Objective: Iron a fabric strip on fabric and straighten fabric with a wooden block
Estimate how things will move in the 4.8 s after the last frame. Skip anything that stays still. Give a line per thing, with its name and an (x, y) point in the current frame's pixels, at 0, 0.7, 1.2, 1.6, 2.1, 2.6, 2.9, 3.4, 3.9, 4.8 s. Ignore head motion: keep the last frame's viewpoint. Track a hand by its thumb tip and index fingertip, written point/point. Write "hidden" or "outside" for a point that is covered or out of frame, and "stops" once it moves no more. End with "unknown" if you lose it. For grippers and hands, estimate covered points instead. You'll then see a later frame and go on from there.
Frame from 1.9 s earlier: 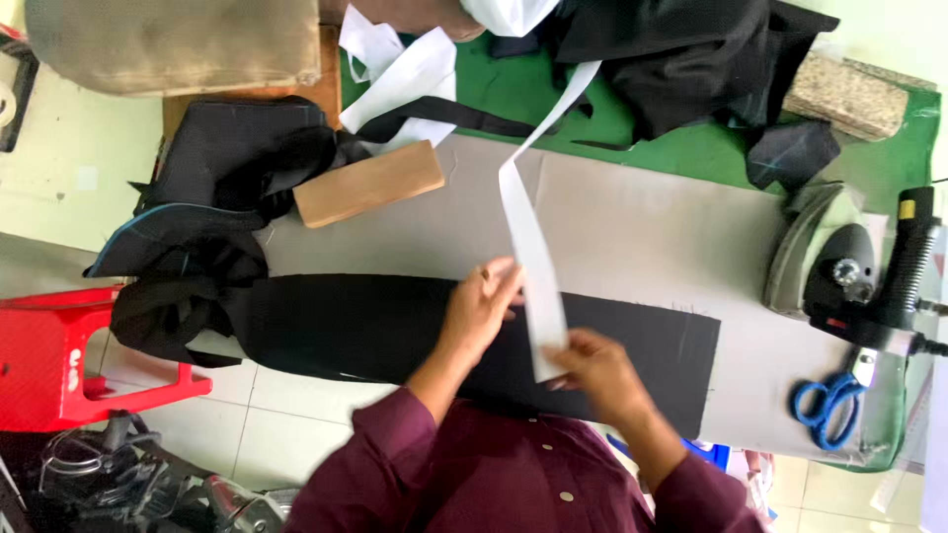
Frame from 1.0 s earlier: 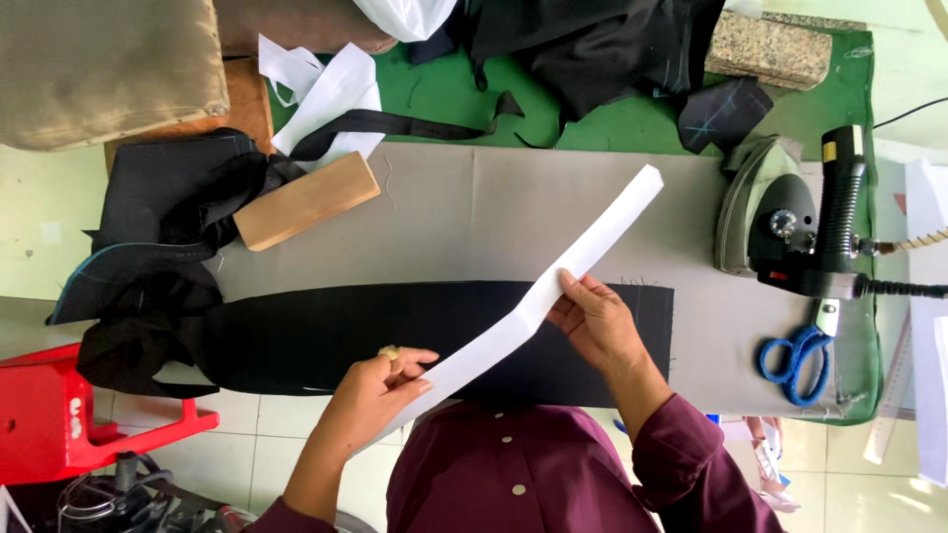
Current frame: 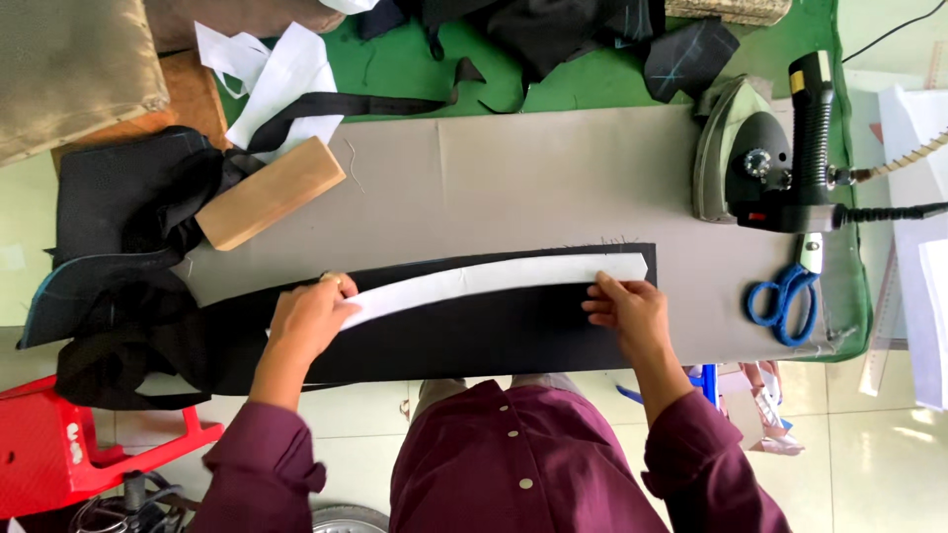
steam iron with black handle: (764, 163) (764, 163) (764, 163) (764, 163) (764, 163) (764, 163) (764, 163) (764, 163) (744, 174) (595, 280)
left hand: (355, 307)/(354, 298) (487, 332)/(475, 286) (500, 333)/(475, 286) (492, 328)/(465, 282) (494, 330)/(469, 283) (512, 327)/(494, 284) (513, 321)/(493, 281) (526, 313)/(497, 283) (530, 317)/(507, 283) (504, 321)/(476, 285)
right hand: (600, 273)/(603, 283) (600, 276)/(611, 290) (592, 291)/(609, 323) (533, 323)/(567, 277) (537, 323)/(572, 274) (537, 321)/(571, 273) (538, 320)/(571, 273) (697, 226)/(699, 224) (751, 128)/(761, 199) (584, 298)/(607, 289)

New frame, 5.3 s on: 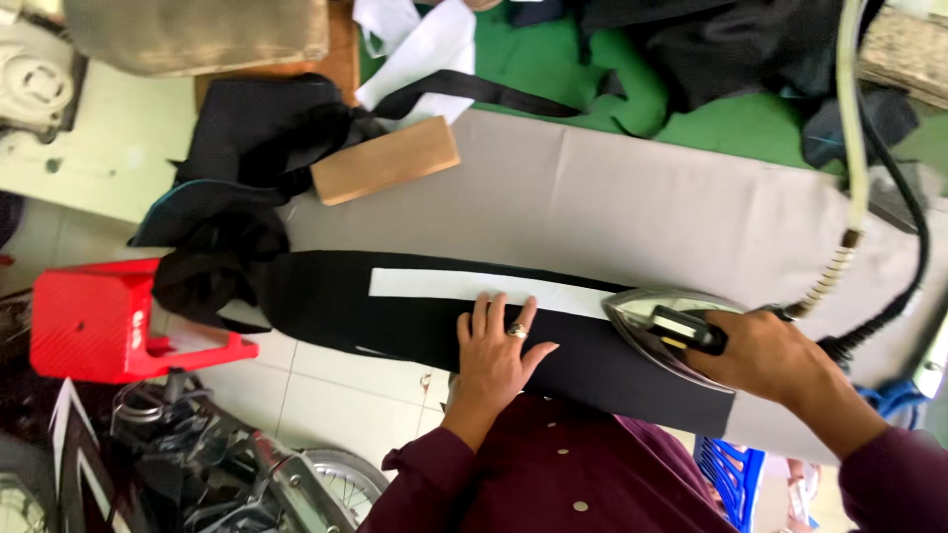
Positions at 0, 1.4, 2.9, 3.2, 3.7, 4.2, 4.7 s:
left hand: (555, 344)/(532, 300) (535, 324)/(513, 290) stops

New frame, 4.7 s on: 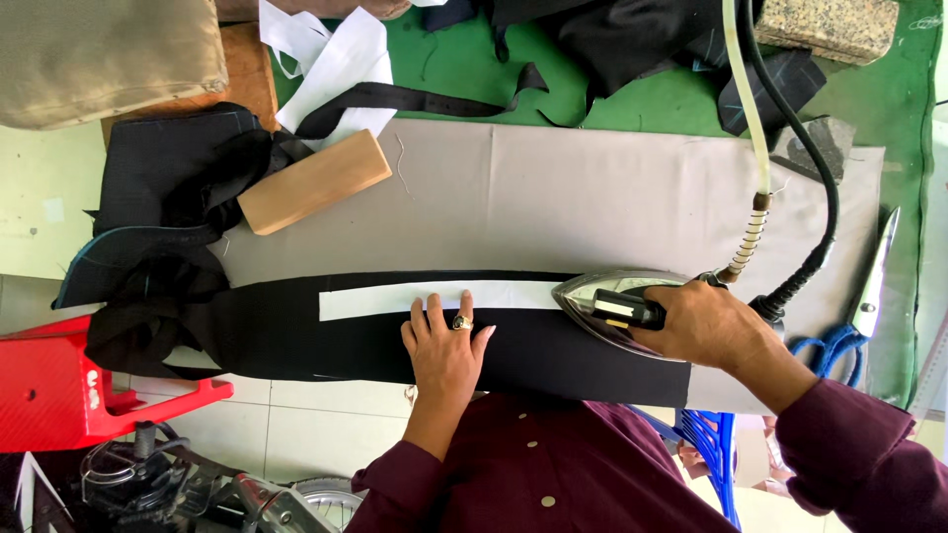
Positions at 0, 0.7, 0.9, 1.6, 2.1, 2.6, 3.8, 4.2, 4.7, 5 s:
steam iron with black handle: (637, 312) (636, 312) (636, 307) (662, 290) (604, 319) (575, 309) (692, 308) (647, 300) stops
left hand: (491, 326)/(463, 294) (534, 336)/(515, 300) (533, 335)/(515, 301) (529, 330)/(512, 302) (495, 314)/(497, 299) (464, 310)/(467, 305) (524, 311)/(530, 303) (481, 320)/(490, 303) stops
right hand: (633, 330)/(658, 326) (630, 331)/(650, 316) (630, 318)/(648, 307) (647, 303)/(654, 290) (580, 352)/(597, 336) (544, 324)/(558, 316) (674, 324)/(684, 313) (625, 320)/(637, 314) stops

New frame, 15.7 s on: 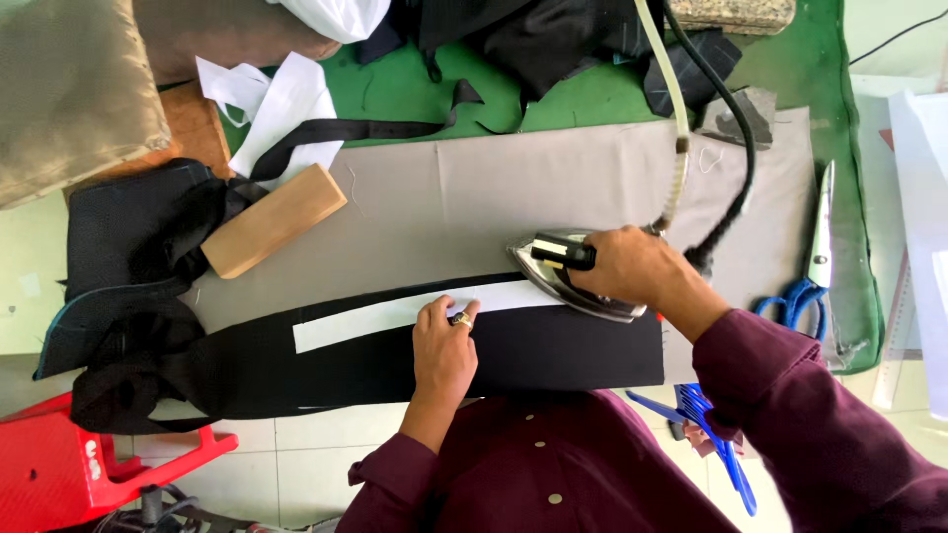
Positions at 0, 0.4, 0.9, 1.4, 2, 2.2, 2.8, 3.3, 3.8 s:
steam iron with black handle: (591, 271) (588, 329) (584, 326) (602, 303) (643, 280) stops
right hand: (569, 273)/(585, 257) (575, 353)/(598, 350) (575, 351)/(594, 346) (596, 294)/(620, 295) (634, 250)/(652, 263) stops

